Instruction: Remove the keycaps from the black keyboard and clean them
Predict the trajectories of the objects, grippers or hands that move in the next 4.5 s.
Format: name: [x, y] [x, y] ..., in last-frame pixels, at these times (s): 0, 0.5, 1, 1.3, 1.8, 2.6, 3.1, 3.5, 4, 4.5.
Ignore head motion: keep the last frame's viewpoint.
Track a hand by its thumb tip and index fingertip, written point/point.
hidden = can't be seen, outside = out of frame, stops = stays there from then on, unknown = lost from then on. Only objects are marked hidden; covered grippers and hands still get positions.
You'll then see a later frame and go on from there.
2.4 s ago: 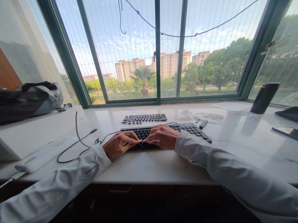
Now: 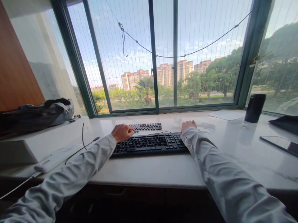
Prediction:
white cleaning wipe: hidden hidden [181, 125] [163, 115] [156, 127] [151, 130] [151, 130] [152, 128] [153, 122] [151, 127]
black keycap: hidden hidden [144, 125] [147, 124] [150, 127] hidden hidden hidden [148, 126] [147, 128]
left hand: [132, 132]/[134, 131] [139, 131]/[139, 130] [145, 127]/[146, 124] [148, 126]/[150, 122] [150, 129]/[153, 125] [149, 133]/[152, 124] [149, 132]/[150, 123] [149, 131]/[149, 122] [149, 129]/[147, 121] [149, 130]/[149, 127]

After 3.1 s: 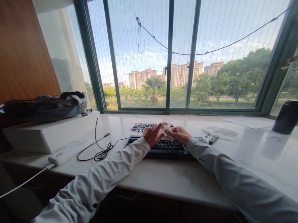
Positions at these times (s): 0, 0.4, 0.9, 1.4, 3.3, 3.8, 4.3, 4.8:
white cleaning wipe: [168, 132] [168, 130] [170, 123] [168, 129] hidden [171, 131] [174, 129] [171, 133]
right hand: [165, 131]/[165, 137] [166, 130]/[165, 134] [167, 127]/[167, 129] [167, 127]/[164, 129] unknown

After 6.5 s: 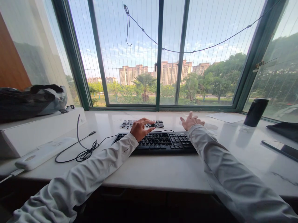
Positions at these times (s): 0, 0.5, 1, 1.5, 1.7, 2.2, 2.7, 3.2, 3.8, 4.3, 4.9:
white cleaning wipe: [185, 118] [196, 125] [196, 125] [196, 125] [196, 125] [196, 125] [196, 125] [196, 125] [196, 125] hidden hidden
black keycap: [153, 126] [153, 125] [155, 125] [149, 128] [135, 136] [127, 148] [128, 149] [128, 148] [126, 149] hidden hidden
left hand: [155, 128]/[155, 123] [154, 126]/[155, 123] [155, 127]/[154, 125] [150, 132]/[151, 127] [135, 137]/[137, 133] [127, 149]/[128, 145] [126, 149]/[129, 145] [122, 149]/[128, 147] [119, 148]/[126, 147] [136, 128]/[136, 125] [138, 126]/[140, 125]
right hand: [180, 116]/[191, 112] [155, 128]/[155, 126] [155, 125]/[155, 129] [155, 128]/[153, 128] [154, 130]/[153, 131] [154, 132]/[153, 134] [153, 133]/[154, 135] [153, 134]/[153, 135] [154, 132]/[154, 134] [180, 118]/[184, 119] [190, 120]/[190, 120]

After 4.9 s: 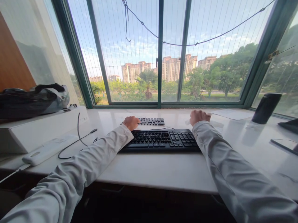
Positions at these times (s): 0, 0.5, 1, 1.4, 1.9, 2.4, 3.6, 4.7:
white cleaning wipe: hidden [155, 123] [151, 135] [152, 128] [150, 131] [153, 135] [151, 130] [153, 133]
left hand: [138, 124]/[140, 123] [152, 123]/[154, 119] [148, 120]/[150, 116] [150, 123]/[152, 119] [152, 125]/[153, 119] [152, 125]/[152, 121] [153, 126]/[153, 124] [155, 128]/[151, 123]
right hand: [191, 117]/[192, 117] [159, 115]/[155, 119] [151, 132]/[152, 131] [160, 113]/[153, 120] [153, 122]/[150, 124] [154, 124]/[153, 125] [154, 123]/[156, 126] [153, 123]/[153, 128]

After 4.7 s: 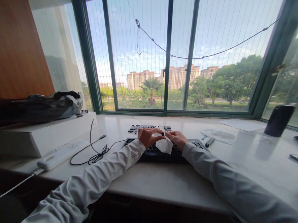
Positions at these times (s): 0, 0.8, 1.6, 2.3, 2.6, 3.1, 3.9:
white cleaning wipe: [164, 142] [168, 141] [167, 141] [164, 141] [165, 136] [167, 136] [186, 124]
black keycap: [163, 134] [160, 131] [159, 131] [160, 132] [158, 131] [163, 128] [160, 129]
left hand: [165, 137]/[162, 132] [163, 134]/[158, 132] [161, 133]/[160, 130] [162, 133]/[161, 129] [163, 133]/[161, 130] [164, 130]/[164, 127] [164, 130]/[161, 127]
right hand: [164, 132]/[162, 136] [164, 132]/[162, 134] [165, 130]/[163, 132] [164, 131]/[160, 133] [165, 130]/[163, 132] [166, 128]/[162, 130] [186, 120]/[188, 121]

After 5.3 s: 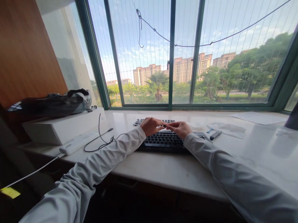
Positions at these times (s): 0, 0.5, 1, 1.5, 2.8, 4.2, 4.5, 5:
white cleaning wipe: [195, 126] [195, 126] [195, 126] [195, 126] [195, 126] [195, 128] [199, 123] [174, 125]
black keycap: [165, 126] [136, 139] [135, 144] [135, 144] hidden hidden hidden hidden
black keycap: hidden hidden hidden hidden hidden [153, 118] [168, 117] [168, 120]
left hand: [164, 129]/[168, 125] [136, 141]/[138, 139] [134, 145]/[136, 142] [133, 145]/[136, 142] [135, 133]/[136, 130] [154, 118]/[154, 119] [170, 118]/[169, 119] [169, 118]/[169, 118]
right hand: [165, 126]/[165, 127] [161, 129]/[160, 132] [160, 131]/[160, 136] [160, 132]/[159, 136] [167, 127]/[168, 131] [190, 128]/[190, 126] [192, 123]/[193, 123] [173, 116]/[175, 120]

